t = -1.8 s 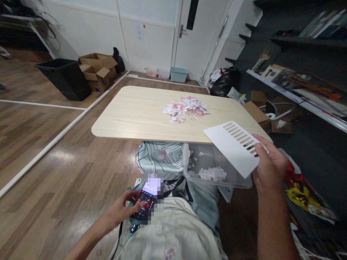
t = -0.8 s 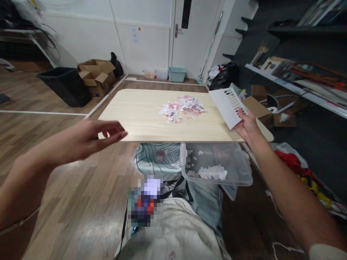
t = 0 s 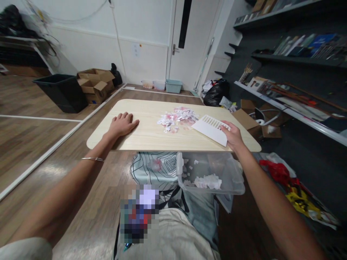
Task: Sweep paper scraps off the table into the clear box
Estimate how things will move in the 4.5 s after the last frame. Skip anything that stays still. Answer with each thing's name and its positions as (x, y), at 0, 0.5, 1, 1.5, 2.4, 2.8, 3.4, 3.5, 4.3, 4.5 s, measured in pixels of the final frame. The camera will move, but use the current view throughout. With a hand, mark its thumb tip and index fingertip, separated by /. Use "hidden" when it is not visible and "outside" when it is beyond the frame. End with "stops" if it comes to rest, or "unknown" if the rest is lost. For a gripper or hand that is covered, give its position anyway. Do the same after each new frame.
white slotted plastic scraper: (211, 130) (212, 134) (212, 135) (212, 135) stops
left hand: (138, 120)/(134, 119) (137, 118)/(133, 116) (136, 117)/(133, 114) (136, 115)/(131, 113) (135, 114)/(129, 112) (135, 114)/(128, 112) stops
right hand: (217, 126)/(221, 122) (217, 130)/(217, 125) (217, 131)/(217, 125) (216, 132)/(216, 126) (215, 134)/(215, 127) (216, 131)/(216, 125) stops

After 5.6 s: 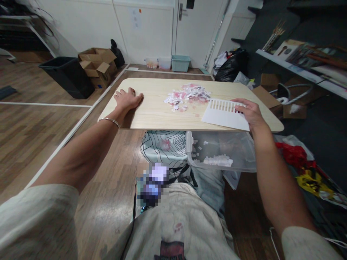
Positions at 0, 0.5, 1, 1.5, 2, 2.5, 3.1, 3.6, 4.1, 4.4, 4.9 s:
white slotted plastic scraper: (226, 114) (226, 114) (226, 114) (226, 114) (225, 113) (218, 116) (201, 128) (215, 115) stops
right hand: (230, 107)/(231, 101) (231, 108)/(232, 101) (231, 108)/(232, 102) (231, 109)/(231, 102) (233, 107)/(233, 101) (228, 110)/(229, 106) (213, 121)/(211, 116) (223, 107)/(220, 102) (221, 110)/(219, 103) stops

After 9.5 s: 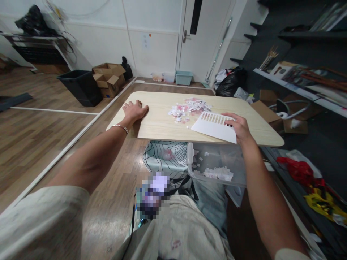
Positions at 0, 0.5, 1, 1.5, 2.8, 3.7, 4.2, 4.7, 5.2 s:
white slotted plastic scraper: (215, 126) (214, 124) (213, 126) (214, 129) (228, 130) (208, 131) (205, 135) (210, 136) (216, 130)
right hand: (223, 122)/(221, 116) (223, 122)/(223, 115) (221, 122)/(220, 116) (221, 124)/(217, 118) (234, 125)/(232, 119) (215, 128)/(214, 120) (214, 132)/(211, 122) (217, 131)/(213, 123) (224, 125)/(222, 118)

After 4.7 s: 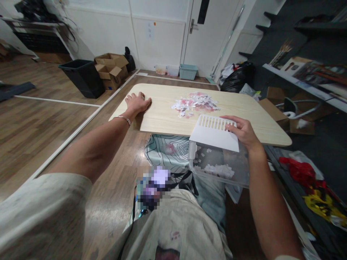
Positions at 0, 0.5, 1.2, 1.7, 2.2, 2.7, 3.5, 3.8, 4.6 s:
white slotted plastic scraper: (215, 132) (220, 127) (219, 127) (219, 127) (219, 128) (219, 127) (219, 127) (220, 123) (221, 119)
right hand: (222, 127)/(219, 119) (230, 121)/(228, 114) (228, 122)/(227, 115) (228, 122)/(226, 115) (228, 122)/(226, 115) (228, 123)/(227, 116) (229, 122)/(227, 115) (231, 119)/(231, 112) (233, 118)/(235, 111)

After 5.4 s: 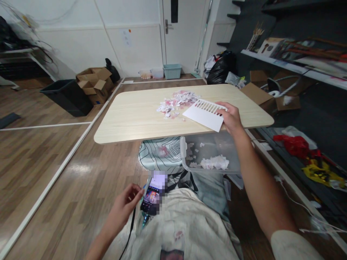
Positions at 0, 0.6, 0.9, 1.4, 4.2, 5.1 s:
left hand: (144, 189)/(141, 196) (152, 182)/(148, 196) (151, 186)/(152, 190) (152, 195)/(153, 192) (139, 188)/(135, 197) (149, 182)/(148, 191)

